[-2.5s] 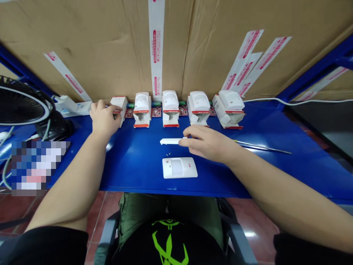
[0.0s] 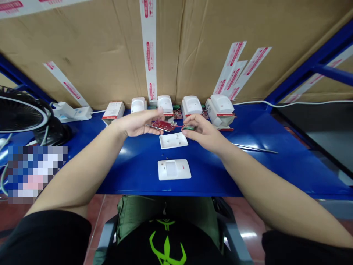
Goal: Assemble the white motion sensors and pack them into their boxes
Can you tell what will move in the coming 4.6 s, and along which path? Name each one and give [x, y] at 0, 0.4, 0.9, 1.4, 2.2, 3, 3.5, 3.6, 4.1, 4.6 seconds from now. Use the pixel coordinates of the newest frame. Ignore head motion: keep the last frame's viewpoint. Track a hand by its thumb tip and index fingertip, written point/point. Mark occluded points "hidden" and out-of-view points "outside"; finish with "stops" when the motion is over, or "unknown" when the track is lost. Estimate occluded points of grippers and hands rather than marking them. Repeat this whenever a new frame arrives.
red circuit board with battery: [163, 126] [171, 135] [172, 138] [174, 140] [168, 141] stops
left hand: [169, 113]/[163, 123] [170, 142]/[165, 139] [174, 146]/[173, 134] [165, 151]/[168, 130] [165, 150]/[164, 145] [164, 150]/[163, 147] [164, 143]/[164, 145] [164, 144]/[163, 145] [162, 144]/[163, 142] [162, 144]/[167, 133]
right hand: [178, 132]/[183, 126] [185, 141]/[180, 136] [178, 147]/[177, 138] [180, 149]/[179, 142] [175, 145]/[170, 146] [172, 142]/[173, 146] [180, 144]/[175, 144] [181, 143]/[177, 144] [179, 142]/[178, 141] [179, 136]/[175, 137]

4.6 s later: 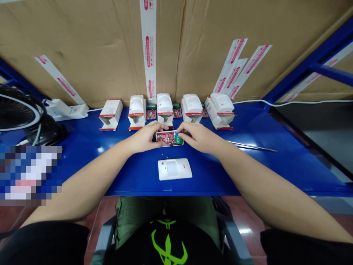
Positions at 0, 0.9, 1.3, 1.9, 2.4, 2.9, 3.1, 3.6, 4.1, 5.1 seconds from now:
white sensor back housing: [169, 140] [168, 137] [166, 137] [166, 137] [166, 137] [168, 138] [169, 136] [169, 133] [173, 122] [173, 125]
red circuit board with battery: [167, 138] [165, 135] [162, 136] [163, 136] [163, 137] [165, 136] [166, 135] [164, 133] [168, 130] [169, 128]
left hand: [162, 142]/[167, 132] [162, 140]/[168, 131] [164, 144]/[169, 131] [164, 145]/[169, 131] [164, 145]/[172, 131] [164, 144]/[169, 132] [163, 143]/[168, 130] [161, 140]/[166, 127] [166, 133]/[172, 121] [171, 137]/[171, 120]
right hand: [179, 134]/[175, 136] [169, 138]/[167, 138] [167, 137]/[165, 137] [167, 136]/[166, 137] [168, 137]/[167, 137] [169, 138]/[166, 136] [177, 140]/[170, 132] [177, 136]/[174, 135] [175, 128]/[175, 128] [174, 129]/[176, 133]

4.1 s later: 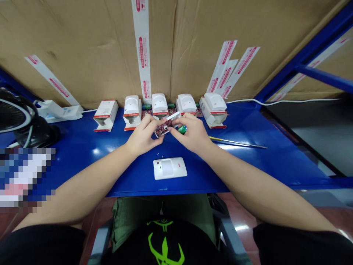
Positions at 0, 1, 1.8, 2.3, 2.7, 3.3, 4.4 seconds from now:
white sensor back housing: [168, 122] [168, 124] [167, 126] [166, 125] [161, 124] [161, 128] [164, 135]
left hand: [161, 133]/[166, 121] [166, 137]/[166, 120] [165, 134]/[162, 125] [169, 137]/[158, 127] [164, 125]/[151, 123] [163, 130]/[161, 124] [164, 142]/[166, 129]
right hand: [169, 128]/[170, 128] [169, 129]/[171, 132] [170, 128]/[174, 134] [168, 129]/[172, 130] [167, 133]/[173, 121] [172, 135]/[166, 125] [170, 129]/[175, 129]

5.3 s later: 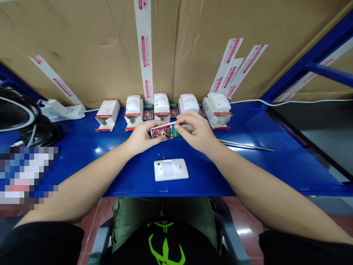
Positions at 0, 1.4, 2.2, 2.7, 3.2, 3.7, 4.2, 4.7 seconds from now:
white sensor back housing: [165, 132] [166, 129] [166, 130] [166, 132] [164, 132] [163, 139] stops
red circuit board with battery: [162, 132] [164, 133] [163, 130] [162, 132] [160, 132] [159, 139] stops
white sensor front cover: [171, 169] [171, 169] [171, 169] [171, 169] [171, 169] [170, 168] [179, 164] [183, 167]
left hand: [165, 138]/[167, 126] [164, 136]/[169, 125] [167, 136]/[166, 122] [165, 138]/[165, 125] [160, 142]/[161, 126] [158, 148]/[161, 135] [155, 150]/[160, 135] [155, 147]/[159, 132]
right hand: [173, 128]/[175, 127] [172, 129]/[175, 129] [170, 130]/[171, 126] [172, 132]/[170, 123] [172, 131]/[173, 124] [179, 180]/[168, 165] [190, 168]/[178, 161] [168, 157]/[165, 157]

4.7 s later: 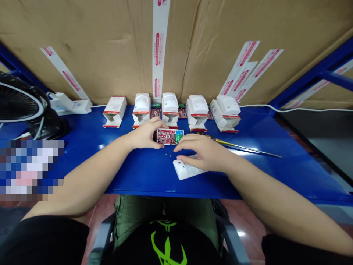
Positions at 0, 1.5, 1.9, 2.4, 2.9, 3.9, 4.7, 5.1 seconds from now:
white sensor back housing: [170, 137] [167, 134] [167, 134] [165, 128] [170, 137] [178, 134] stops
red circuit board with battery: [167, 136] [164, 134] [164, 134] [164, 126] [169, 132] [182, 133] stops
tiny silver screw: [170, 155] [182, 145] [179, 140] [176, 132] [180, 132] hidden hidden hidden
left hand: [163, 146]/[167, 131] [160, 143]/[164, 130] [159, 143]/[165, 129] [162, 137]/[164, 120] [166, 124]/[176, 123] [183, 142]/[179, 123] [183, 138]/[175, 125] [183, 141]/[174, 124]
right hand: [177, 157]/[174, 156] [183, 146]/[181, 150] [165, 155]/[164, 157] [176, 135]/[176, 138] [178, 137]/[180, 134] [179, 131]/[178, 134] stops

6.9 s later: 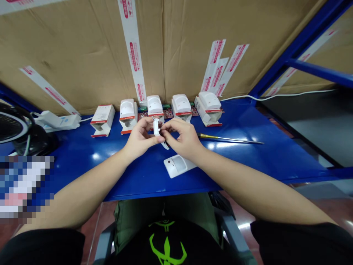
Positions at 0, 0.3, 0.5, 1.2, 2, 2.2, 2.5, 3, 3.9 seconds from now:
left hand: [164, 142]/[154, 125] [165, 144]/[155, 125] [165, 144]/[154, 125] [164, 142]/[154, 126] [166, 149]/[158, 127] stops

